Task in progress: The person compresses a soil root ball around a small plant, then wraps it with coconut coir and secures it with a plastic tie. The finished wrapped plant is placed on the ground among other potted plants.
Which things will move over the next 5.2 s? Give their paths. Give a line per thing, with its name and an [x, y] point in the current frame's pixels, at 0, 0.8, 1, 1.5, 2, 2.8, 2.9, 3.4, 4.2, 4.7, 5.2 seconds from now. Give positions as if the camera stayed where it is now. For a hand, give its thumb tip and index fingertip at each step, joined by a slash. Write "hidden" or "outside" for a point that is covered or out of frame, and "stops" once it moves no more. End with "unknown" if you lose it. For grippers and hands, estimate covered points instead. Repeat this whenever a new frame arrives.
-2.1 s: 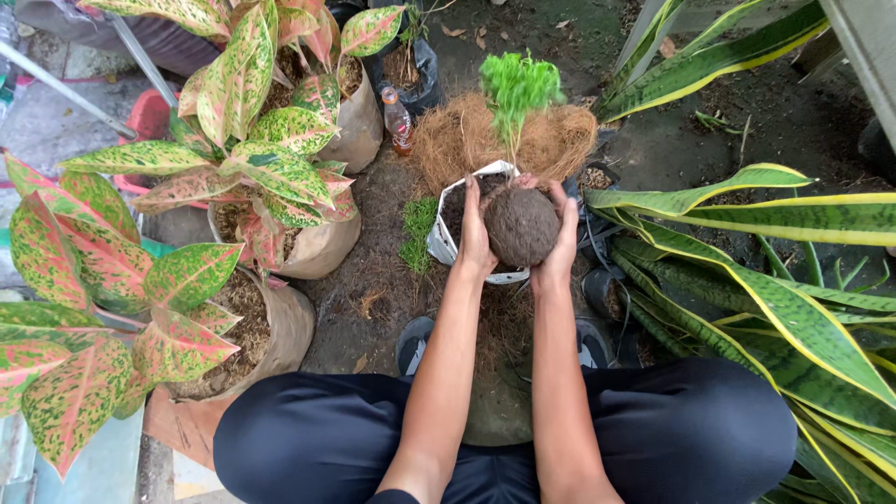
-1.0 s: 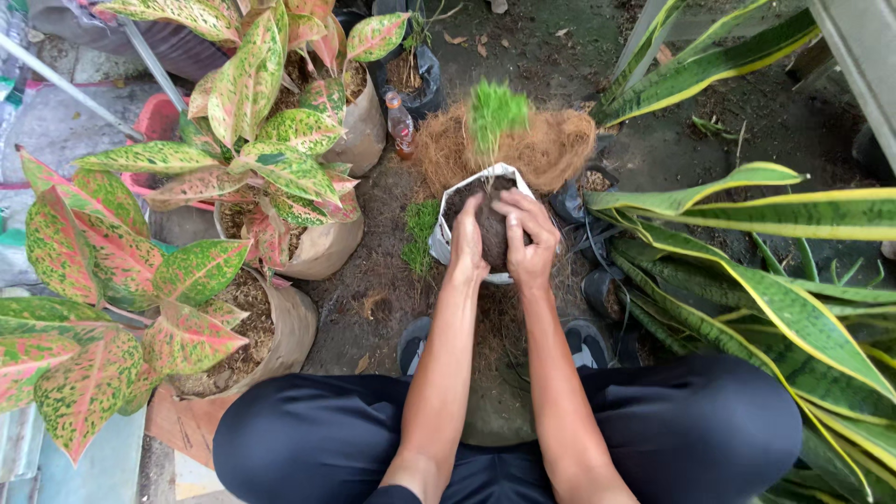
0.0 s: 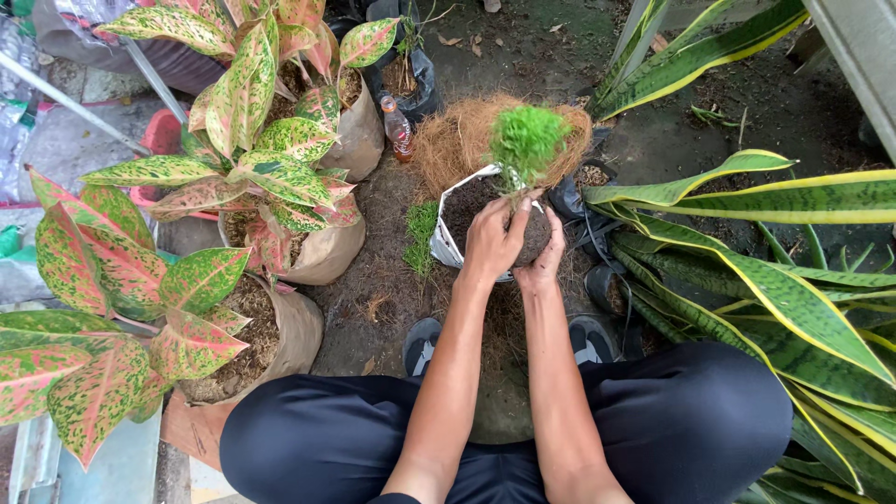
small green plant with soil root ball: [528, 231] [523, 229] [522, 226] [504, 222] [504, 137] [487, 137] [477, 155] [460, 159] [453, 176] stops
large clump of coconut coir: [560, 146] [560, 146] [560, 146] [560, 146] [560, 146] [560, 146] [560, 146] [560, 146] [525, 130] [516, 130] [523, 125]
left hand: [524, 205]/[527, 194] [523, 210]/[495, 173] [464, 201]/[479, 182] [470, 203]/[489, 197] [452, 93]/[452, 99] [442, 133]/[455, 120] [457, 156]/[449, 128] [462, 165]/[446, 152] [457, 178]/[440, 171] [451, 179]/[437, 174] [448, 178]/[432, 177]
right hand: [551, 209]/[532, 200] [555, 207]/[531, 200] [561, 211]/[533, 200] [537, 205]/[512, 202] [529, 108]/[494, 109] [521, 113]/[496, 115] [509, 131]/[485, 135] [505, 124]/[504, 137] [542, 134]/[563, 124] [535, 140]/[550, 119] [512, 136]/[558, 121]

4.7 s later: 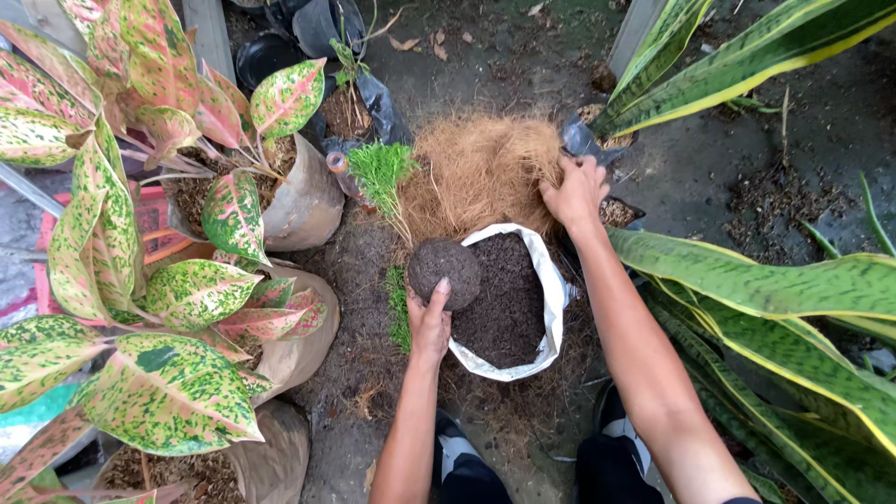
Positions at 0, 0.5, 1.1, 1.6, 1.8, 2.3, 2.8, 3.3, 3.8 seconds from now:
small green plant with soil root ball: [442, 272] [440, 270] [439, 269] [437, 269] [437, 269] [427, 261] [455, 183] [443, 171] [469, 188]
large clump of coconut coir: [515, 165] [524, 162] [521, 166] [535, 160] [548, 149] [555, 135] [534, 155] [504, 176] [515, 172]
left hand: [445, 284]/[425, 261] [441, 282]/[420, 263] [436, 281]/[422, 262] [435, 280]/[418, 263] [435, 279]/[419, 264] [428, 271]/[410, 249] [464, 198]/[431, 164] [446, 185]/[434, 166] [490, 197]/[456, 175]
right hand: [544, 189]/[560, 157] [515, 192]/[571, 161] [540, 167]/[564, 162] [571, 153]/[552, 149] [599, 141]/[571, 130] [587, 145]/[563, 123] [547, 184]/[534, 154] [540, 233]/[524, 175] [534, 157]/[514, 143]

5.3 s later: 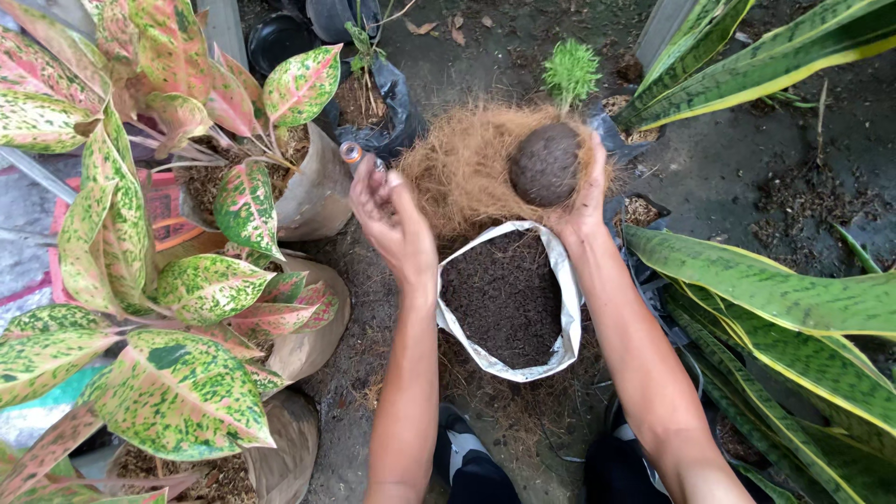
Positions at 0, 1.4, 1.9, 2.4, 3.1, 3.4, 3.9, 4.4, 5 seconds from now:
small green plant with soil root ball: [546, 164] [519, 190] [520, 201] [534, 196] [562, 187] [562, 193] [561, 193] [571, 195] [565, 200]
large clump of coconut coir: [493, 165] [508, 171] [521, 182] [535, 189] [560, 168] [526, 147] [541, 150] [501, 149] [510, 160]
left hand: [399, 177]/[373, 158] [433, 190]/[433, 144] [523, 185]/[521, 165] [504, 176]/[519, 148] [596, 207]/[590, 158] [475, 174]/[489, 147] [541, 200]/[517, 149] [447, 187]/[458, 193] [502, 224]/[501, 185]
right hand: [600, 135]/[554, 129] [554, 162]/[539, 150] [552, 171]/[541, 159] [601, 162]/[544, 155] [611, 156]/[569, 138] [608, 151]/[561, 141] [604, 158]/[563, 145] [618, 158]/[581, 151] [617, 149]/[569, 140]

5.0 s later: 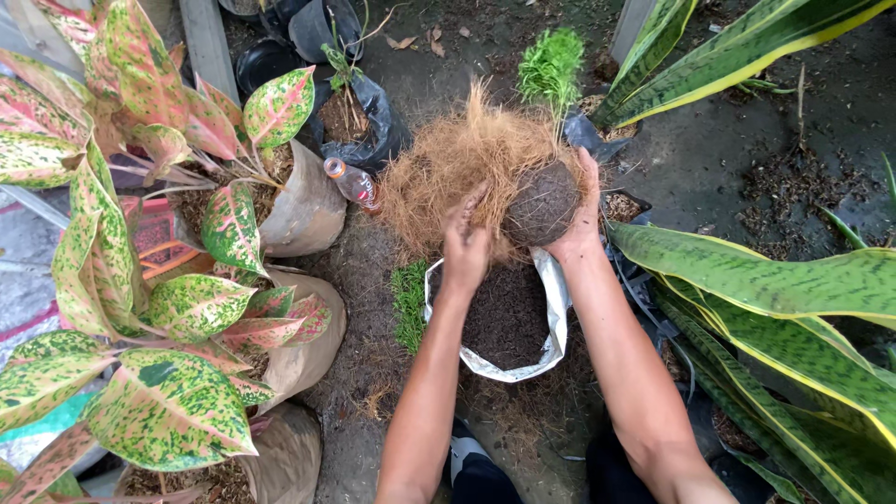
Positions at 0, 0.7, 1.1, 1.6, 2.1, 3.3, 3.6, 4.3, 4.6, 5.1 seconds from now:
small green plant with soil root ball: [542, 200] [528, 209] [513, 214] [517, 221] [524, 210] [454, 165] [464, 164] [480, 169] [483, 168] [493, 171]
large clump of coconut coir: [486, 165] [508, 169] [496, 171] [507, 175] [516, 166] [452, 150] [459, 151] [477, 157] [479, 161] [492, 165]
left hand: [483, 228]/[481, 189] [504, 207]/[502, 176] [464, 181]/[478, 200] [496, 203]/[493, 174] [499, 178]/[496, 156] [401, 165]/[432, 150] [420, 153]/[443, 146] [445, 171]/[460, 161] [445, 165]/[447, 165] [460, 167]/[451, 159]
right hand: [587, 147]/[542, 141] [560, 156]/[522, 160] [540, 157]/[510, 169] [530, 160]/[505, 170] [550, 161]/[520, 162] [465, 157]/[463, 128] [480, 164]/[481, 141] [496, 123]/[498, 97] [503, 136]/[498, 119] [545, 138]/[502, 128]

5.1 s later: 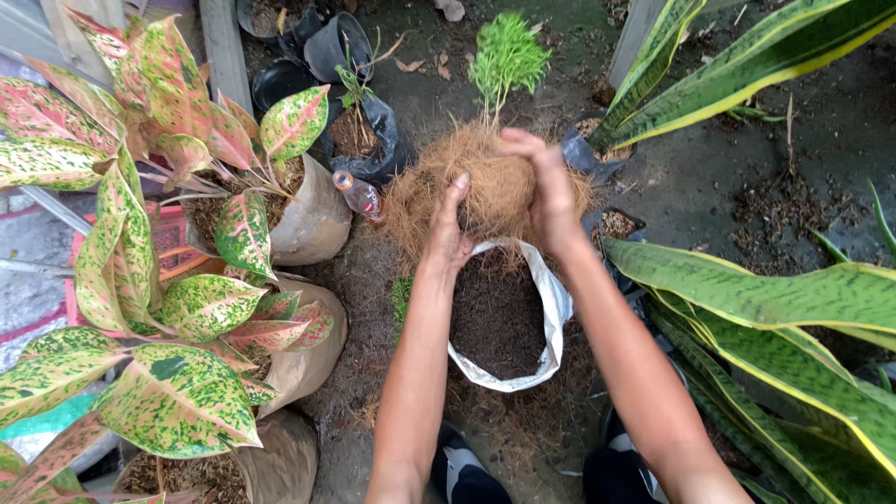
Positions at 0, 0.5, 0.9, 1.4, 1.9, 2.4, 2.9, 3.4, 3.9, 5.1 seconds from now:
small green plant with soil root ball: [494, 188] [509, 179] [529, 181] [601, 136] [577, 156] [571, 164] [557, 173] [528, 180] [522, 183] [532, 141]
large clump of coconut coir: [493, 182] [509, 172] [543, 165] [619, 125] [595, 146] [587, 153] [573, 161] [538, 167] [526, 183] [532, 141]
small clump of coconut coir: hidden hidden [429, 186] [443, 176] [445, 184] [437, 164] [403, 138] [503, 152] [512, 176] hidden
left hand: [462, 183]/[454, 176] [479, 168]/[477, 175] [488, 140]/[490, 144] [460, 197]/[432, 183] [480, 211]/[445, 192] [425, 164]/[414, 154] [381, 138]/[373, 110] [490, 177]/[509, 146] [495, 154]/[474, 107] [513, 264]/[503, 260]
right hand: [543, 156]/[502, 147] [555, 136]/[522, 137] [587, 142]/[536, 140] [666, 116]/[623, 96] [639, 128]/[600, 111] [629, 138]/[587, 124] [610, 145]/[566, 131] [569, 149]/[537, 146] [561, 150]/[527, 135] [580, 121]/[541, 109]

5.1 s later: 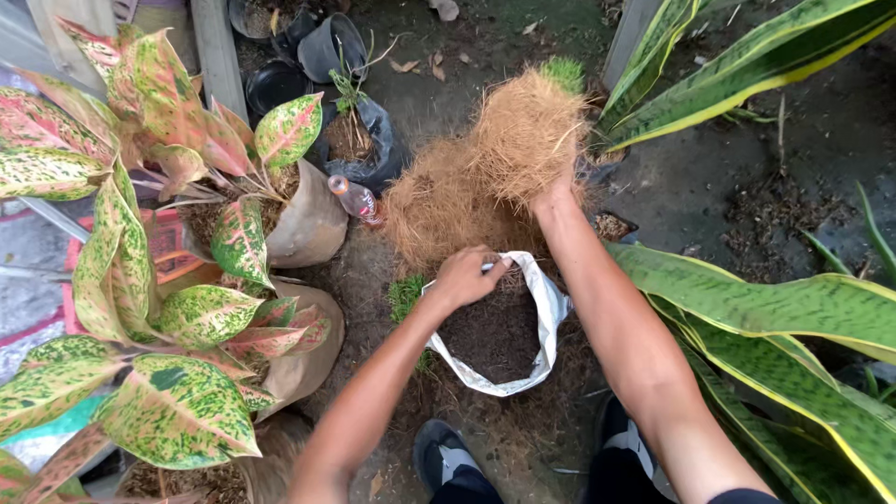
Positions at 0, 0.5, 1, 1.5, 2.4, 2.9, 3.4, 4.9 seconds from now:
small green plant with soil root ball: [529, 139] [500, 157] [512, 144] [517, 137] [501, 141] [499, 141] [502, 134] [495, 150]
large clump of coconut coir: [529, 139] [500, 157] [512, 144] [517, 137] [501, 141] [499, 141] [502, 134] [495, 150]
left hand: [508, 262]/[499, 258] [431, 150]/[410, 133] [527, 135]/[484, 112] [515, 129]/[479, 87] [456, 118]/[452, 79] [466, 139]/[471, 124] [442, 118]/[442, 76] [475, 163]/[470, 134]
right hand: [578, 120]/[539, 106] [550, 133]/[508, 128] [547, 120]/[533, 119] [548, 105]/[545, 112] [487, 142]/[537, 103] [485, 170]/[521, 109] [502, 132]/[527, 105] [521, 129]/[528, 113]

